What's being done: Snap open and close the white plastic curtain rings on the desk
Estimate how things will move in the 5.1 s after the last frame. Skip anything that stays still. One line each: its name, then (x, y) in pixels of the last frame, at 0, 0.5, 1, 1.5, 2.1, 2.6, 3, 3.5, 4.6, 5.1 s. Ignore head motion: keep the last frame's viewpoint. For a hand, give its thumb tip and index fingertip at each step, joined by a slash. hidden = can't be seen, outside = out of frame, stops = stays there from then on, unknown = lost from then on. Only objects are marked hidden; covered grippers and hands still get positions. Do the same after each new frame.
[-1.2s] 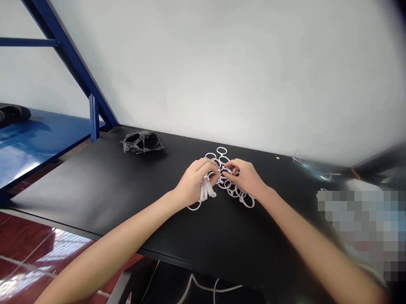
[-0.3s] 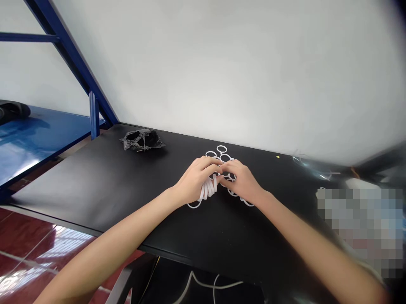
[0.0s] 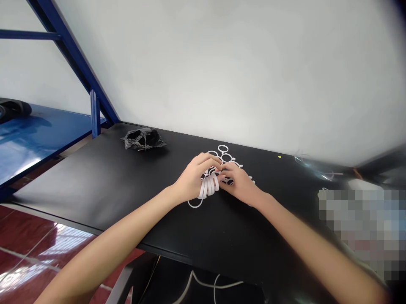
bunch of white curtain rings: (209, 185) (210, 187) (210, 190) (224, 192) (222, 199) (220, 201) (224, 197) (232, 207) (179, 156) (176, 161)
left hand: (225, 177)/(222, 172) (224, 180)/(231, 169) (230, 174)/(246, 180) (231, 194)/(241, 180) (224, 203)/(227, 199) (220, 201)/(230, 194) (221, 197)/(231, 198) (235, 196)/(238, 210) (179, 176)/(182, 166) (199, 189)/(207, 186)
right hand: (217, 180)/(216, 181) (227, 186)/(226, 180) (212, 205)/(219, 190) (217, 217)/(219, 205) (217, 201)/(210, 214) (218, 201)/(210, 219) (222, 199)/(216, 223) (231, 218)/(223, 241) (253, 189)/(249, 183) (246, 189)/(240, 183)

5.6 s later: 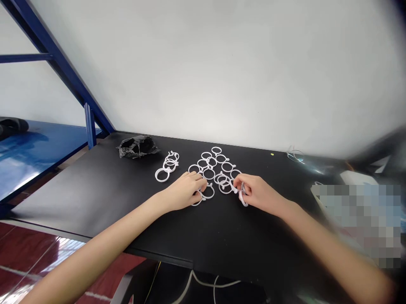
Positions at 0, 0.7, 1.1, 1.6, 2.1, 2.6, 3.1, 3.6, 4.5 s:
bunch of white curtain rings: (242, 194) (228, 182) (225, 187) (224, 187) (225, 183) (221, 183) (219, 183) (223, 187) (219, 202)
left hand: (197, 191)/(202, 193) (216, 184)/(218, 185) (219, 187)/(224, 187) (220, 189)/(224, 178) (218, 173)/(218, 165) (222, 177)/(218, 168) (221, 181)/(218, 171) (225, 179)/(226, 172) (227, 221)/(241, 194)
right hand: (243, 193)/(237, 191) (237, 178)/(240, 172) (230, 188)/(231, 188) (222, 197)/(224, 196) (227, 193)/(227, 189) (227, 194)/(232, 187) (227, 198)/(222, 193) (238, 182)/(232, 177) (226, 216)/(217, 190)

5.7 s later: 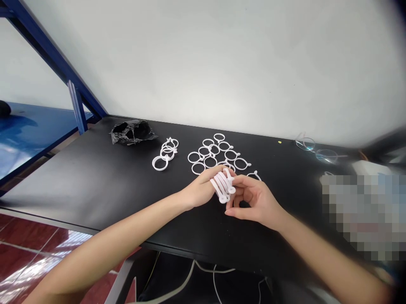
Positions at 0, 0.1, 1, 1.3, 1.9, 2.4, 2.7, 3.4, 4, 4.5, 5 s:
bunch of white curtain rings: (223, 186) (223, 187) (235, 196) (232, 203) (234, 218) (228, 202) (151, 152) (140, 160) stops
bunch of white curtain rings: hidden hidden hidden hidden hidden hidden hidden hidden (230, 174) (232, 178) (240, 180)
left hand: (233, 181)/(238, 182) (237, 181)/(244, 182) (232, 198)/(250, 191) (230, 205)/(237, 201) (246, 212)/(234, 221) (229, 200)/(224, 209) (155, 159)/(152, 162) (151, 152)/(146, 145) (194, 165)/(200, 160) (206, 165)/(211, 170) (205, 170)/(214, 170)
right hand: (226, 215)/(223, 190) (222, 213)/(221, 191) (220, 211)/(226, 221) (226, 209)/(213, 224) (233, 231)/(229, 254) (231, 218)/(225, 228) (254, 175)/(244, 172) (256, 178)/(253, 174) (236, 176)/(230, 171) (239, 177)/(241, 177) (238, 175)/(237, 177)

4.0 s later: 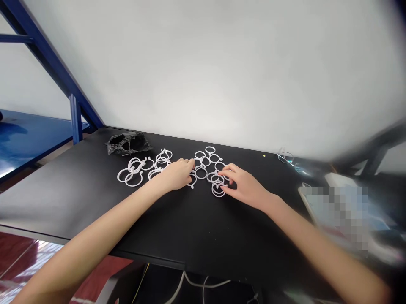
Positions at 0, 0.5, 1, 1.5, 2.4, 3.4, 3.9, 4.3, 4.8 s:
bunch of white curtain rings: (218, 184) (220, 187) (227, 189) (210, 194) (214, 204) (203, 208) (204, 205) (207, 207) (202, 199)
left hand: (186, 175)/(192, 171) (197, 175)/(201, 180) (195, 180)/(204, 180) (207, 181)/(210, 184) (217, 199)/(226, 192) (220, 195)/(232, 190) (218, 197)/(226, 190) (219, 201)/(227, 195) (221, 186)/(236, 177)
right hand: (224, 186)/(218, 181) (227, 187)/(228, 186) (225, 184)/(224, 186) (222, 192)/(221, 193) (219, 202)/(219, 201) (217, 203)/(210, 195) (219, 206)/(209, 185) (208, 220)/(207, 205) (225, 209)/(237, 181)

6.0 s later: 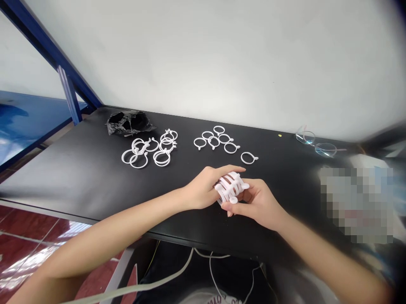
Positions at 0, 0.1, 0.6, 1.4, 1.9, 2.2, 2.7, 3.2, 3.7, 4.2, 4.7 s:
bunch of white curtain rings: (230, 187) (231, 190) (226, 186) (226, 188) (227, 187) (229, 184) (236, 187) (238, 184) (242, 184) (243, 185) (203, 155)
left hand: (231, 189)/(245, 173) (228, 194)/(241, 178) (228, 190)/(230, 188) (229, 191)/(231, 189) (238, 195)/(241, 184) (225, 183)/(232, 181) (227, 188)/(224, 202) (230, 184)/(221, 195) (227, 184)/(221, 200) (237, 187)/(240, 194) (197, 160)/(203, 156)
right hand: (221, 212)/(225, 202) (221, 211)/(224, 206) (229, 190)/(222, 207) (233, 188)/(235, 209) (227, 208)/(230, 206) (217, 203)/(218, 202) (229, 197)/(227, 215) (232, 193)/(233, 214) (236, 194)/(232, 215) (238, 196)/(237, 221) (245, 169)/(237, 163)

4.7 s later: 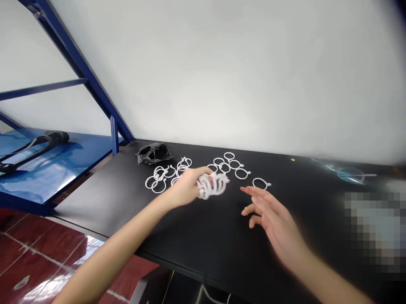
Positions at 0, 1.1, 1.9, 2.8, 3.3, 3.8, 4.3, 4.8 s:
bunch of white curtain rings: (213, 184) (167, 178) stops
bunch of white curtain rings: (230, 165) (230, 165) (231, 169) (226, 192) (221, 189) (226, 199) (235, 221) (226, 220)
left hand: (208, 187)/(213, 184) (204, 165)/(210, 160) (223, 169)/(224, 165) (230, 186)/(221, 188) (227, 187)/(212, 190) (230, 193)/(237, 186) (245, 220)/(244, 204) (243, 210)/(250, 196)
right hand: (253, 198)/(246, 191) (267, 184)/(265, 182) (243, 168)/(242, 166) (236, 184)/(237, 184) (235, 180)/(233, 176) (242, 194)/(246, 194) (249, 214)/(245, 218) (251, 202)/(250, 204)

